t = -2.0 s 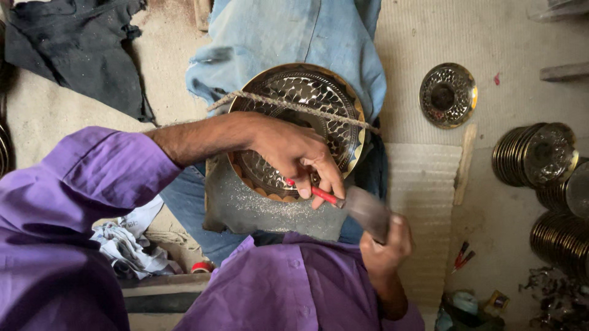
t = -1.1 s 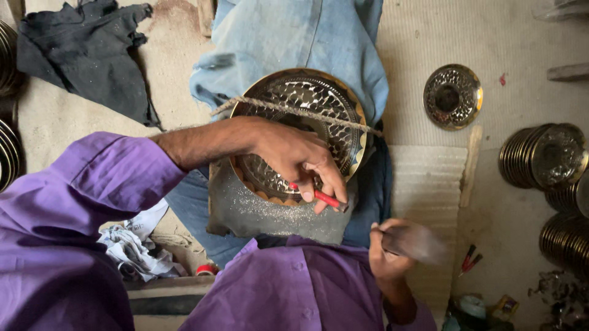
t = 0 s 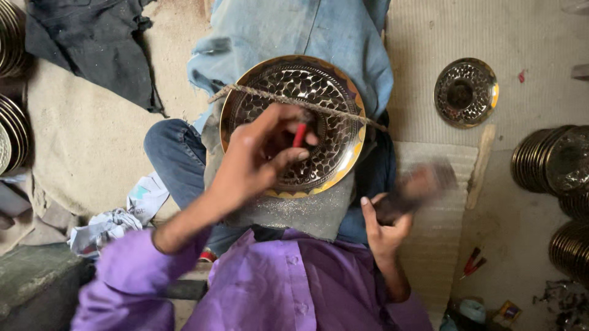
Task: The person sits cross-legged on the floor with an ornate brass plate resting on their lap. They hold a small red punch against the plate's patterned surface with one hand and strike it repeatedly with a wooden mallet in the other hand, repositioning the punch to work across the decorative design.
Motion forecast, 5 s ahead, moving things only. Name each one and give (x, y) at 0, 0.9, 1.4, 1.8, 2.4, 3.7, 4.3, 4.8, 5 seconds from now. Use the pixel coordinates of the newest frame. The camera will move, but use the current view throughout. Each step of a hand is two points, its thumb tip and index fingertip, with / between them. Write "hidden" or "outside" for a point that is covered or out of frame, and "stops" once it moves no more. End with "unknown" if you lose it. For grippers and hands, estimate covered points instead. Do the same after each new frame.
small red metal punch: (300, 134) (304, 140) (304, 137) (310, 138) (311, 137) (311, 138) (309, 137) (296, 142) (301, 142)
dark wooden mallet: (410, 194) (488, 102) (390, 90) (421, 96) (391, 95) (356, 122) (351, 122) (373, 94) (406, 94)
left hand: (302, 152)/(306, 115) (305, 156)/(306, 125) (300, 153)/(304, 126) (308, 153)/(314, 123) (301, 149)/(314, 123) (306, 150)/(310, 121) (298, 150)/(306, 123) (303, 153)/(293, 126) (305, 158)/(302, 128)
right hand: (366, 197)/(386, 194) (407, 151)/(449, 106) (392, 153)/(390, 92) (404, 143)/(449, 78) (394, 154)/(401, 95) (392, 148)/(397, 92) (389, 152)/(384, 101) (395, 140)/(408, 81) (393, 154)/(433, 82)

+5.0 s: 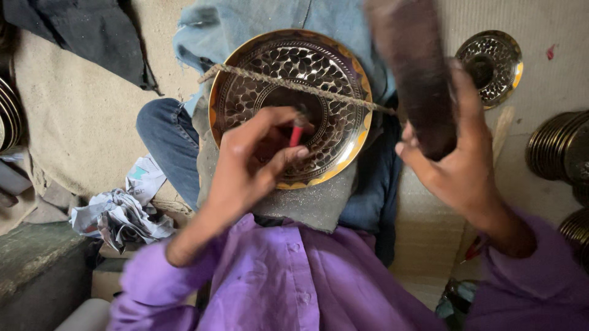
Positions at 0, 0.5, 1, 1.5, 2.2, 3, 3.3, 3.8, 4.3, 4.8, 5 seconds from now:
small red metal punch: (296, 133) (328, 184) (318, 196) (318, 196) (316, 197) (317, 196) (318, 196) (324, 193) (352, 149) (293, 128) (289, 127)
dark wooden mallet: (419, 78) (453, 236) (425, 286) (437, 327) (386, 251) (395, 259) (379, 237) (420, 265) (437, 241) (406, 145) (401, 125)
left hand: (301, 151)/(297, 118) (314, 196)/(344, 187) (300, 202)/(341, 211) (299, 202)/(341, 213) (298, 202)/(339, 213) (298, 204)/(339, 214) (302, 201)/(343, 212) (305, 203)/(348, 207) (335, 156)/(377, 143) (301, 142)/(286, 109) (302, 140)/(282, 110)
right hand: (399, 146)/(454, 64) (391, 250)/(440, 236) (379, 251)/(438, 268) (393, 263)/(419, 279) (369, 237)/(381, 242) (378, 234)/(384, 236) (375, 237)/(386, 237) (386, 239)/(404, 245) (379, 224)/(428, 223) (375, 182)/(401, 159) (395, 166)/(428, 119)

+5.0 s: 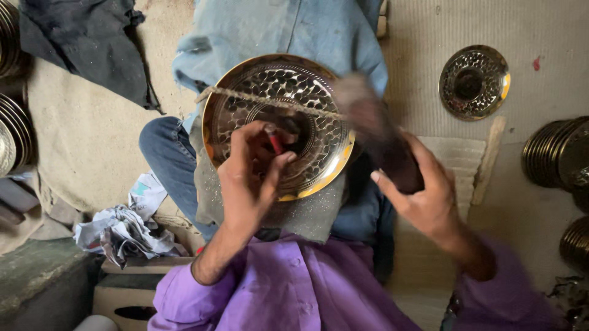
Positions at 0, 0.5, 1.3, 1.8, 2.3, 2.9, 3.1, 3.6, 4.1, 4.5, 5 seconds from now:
small red metal punch: (275, 143) (287, 148) (291, 141) (292, 141) (292, 142) (291, 143) (290, 142) (290, 139) (296, 138) (316, 158) (315, 162)
dark wooden mallet: (382, 138) (337, 121) (343, 110) (342, 97) (349, 116) (354, 119) (355, 120) (342, 65) (407, 154) (417, 144) (397, 155)
left hand: (288, 154)/(268, 127) (295, 156)/(282, 136) (298, 153)/(287, 128) (302, 152)/(290, 130) (301, 152)/(290, 132) (299, 153)/(288, 137) (296, 155)/(288, 137) (296, 153)/(285, 132) (300, 154)/(296, 121) (301, 169)/(323, 143) (298, 170)/(325, 147)
right hand: (379, 177)/(405, 132) (377, 151)/(355, 95) (391, 136)/(355, 79) (397, 141)/(351, 88) (393, 141)/(359, 75) (395, 142)/(364, 77) (397, 138)/(362, 80) (394, 135)/(364, 67) (358, 172)/(389, 149) (387, 187)/(427, 161) (399, 188)/(418, 170)

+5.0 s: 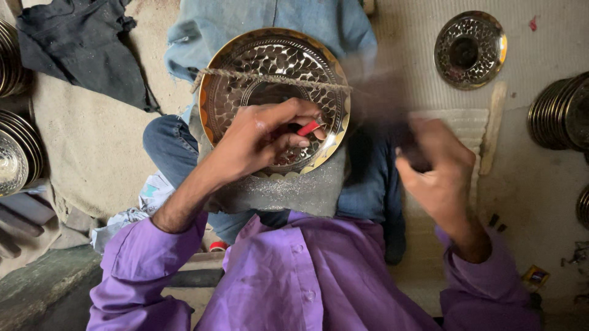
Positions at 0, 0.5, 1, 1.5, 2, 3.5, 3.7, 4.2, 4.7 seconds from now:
small red metal punch: (309, 128) (309, 127) (308, 127) (307, 125) (303, 125) (322, 153) stops
dark wooden mallet: (391, 115) (359, 113) (399, 82) (349, 108) (393, 88) (418, 187) (443, 222) (383, 182) (438, 189)
left hand: (294, 139)/(317, 111) (295, 138)/(317, 111) (294, 139)/(316, 112) (294, 138)/(313, 107) (301, 139)/(311, 106) (307, 157)/(344, 149) (304, 158)/(345, 154) (306, 157)/(347, 150) (301, 153)/(343, 147)
right hand: (397, 148)/(413, 125) (391, 156)/(398, 100) (386, 151)/(393, 95) (390, 146)/(390, 96) (389, 142)/(401, 89) (368, 194)/(407, 178) (382, 203)/(440, 201) (377, 204)/(405, 189) (383, 194)/(433, 182)

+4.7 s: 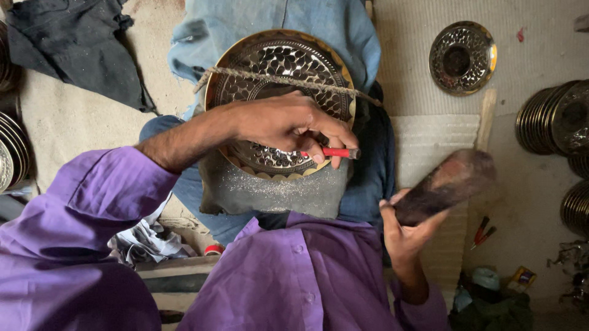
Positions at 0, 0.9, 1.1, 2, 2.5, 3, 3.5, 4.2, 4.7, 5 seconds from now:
small red metal punch: (332, 153) (332, 153) (332, 153) (333, 138) (326, 155) stops
dark wooden mallet: (442, 189) (386, 169) (388, 169) (398, 168) (432, 157) (393, 151) (415, 137) (410, 140) (389, 140) (444, 130)
left hand: (310, 153)/(353, 147) (311, 151)/(355, 147) (306, 149)/(355, 147) (317, 147)/(356, 133) (318, 167)/(349, 145) (319, 169)/(348, 146) (315, 168)/(347, 147) (315, 169)/(345, 149) (306, 160)/(342, 151) (307, 160)/(346, 148)
right hand: (387, 195)/(438, 183) (393, 197)/(423, 177) (394, 196)/(420, 178) (380, 192)/(411, 168) (377, 185)/(405, 171) (399, 177)/(428, 163) (385, 173)/(424, 135) (393, 167)/(405, 142) (395, 169)/(414, 135) (397, 168)/(411, 141)

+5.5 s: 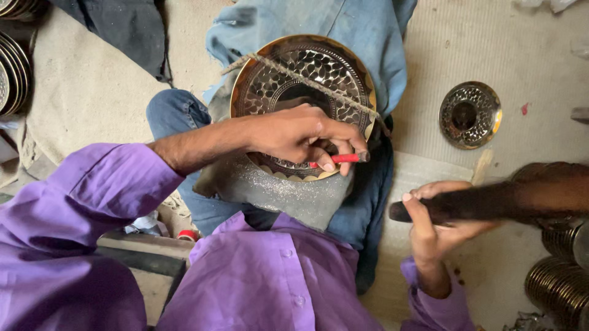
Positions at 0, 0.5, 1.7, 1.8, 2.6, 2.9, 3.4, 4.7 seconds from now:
small red metal punch: (341, 159) (343, 137) (346, 149) (346, 148) (342, 149) (344, 148) (341, 148) (350, 138)
dark wooden mallet: (497, 200) (411, 180) (436, 140) (401, 140) (381, 143) (451, 124) (382, 143) (435, 122)
left hand: (329, 167)/(362, 155) (339, 155)/(353, 120) (338, 163)/(363, 141) (337, 163)/(361, 143) (334, 159)/(361, 142) (335, 161)/(360, 140) (338, 160)/(364, 137) (335, 143)/(364, 125)
right hand: (410, 196)/(473, 181) (361, 184)/(389, 172) (405, 175)/(426, 140) (403, 177)/(432, 137) (400, 171)/(421, 144) (403, 172)/(424, 148) (404, 170)/(426, 137) (407, 168)/(426, 139)

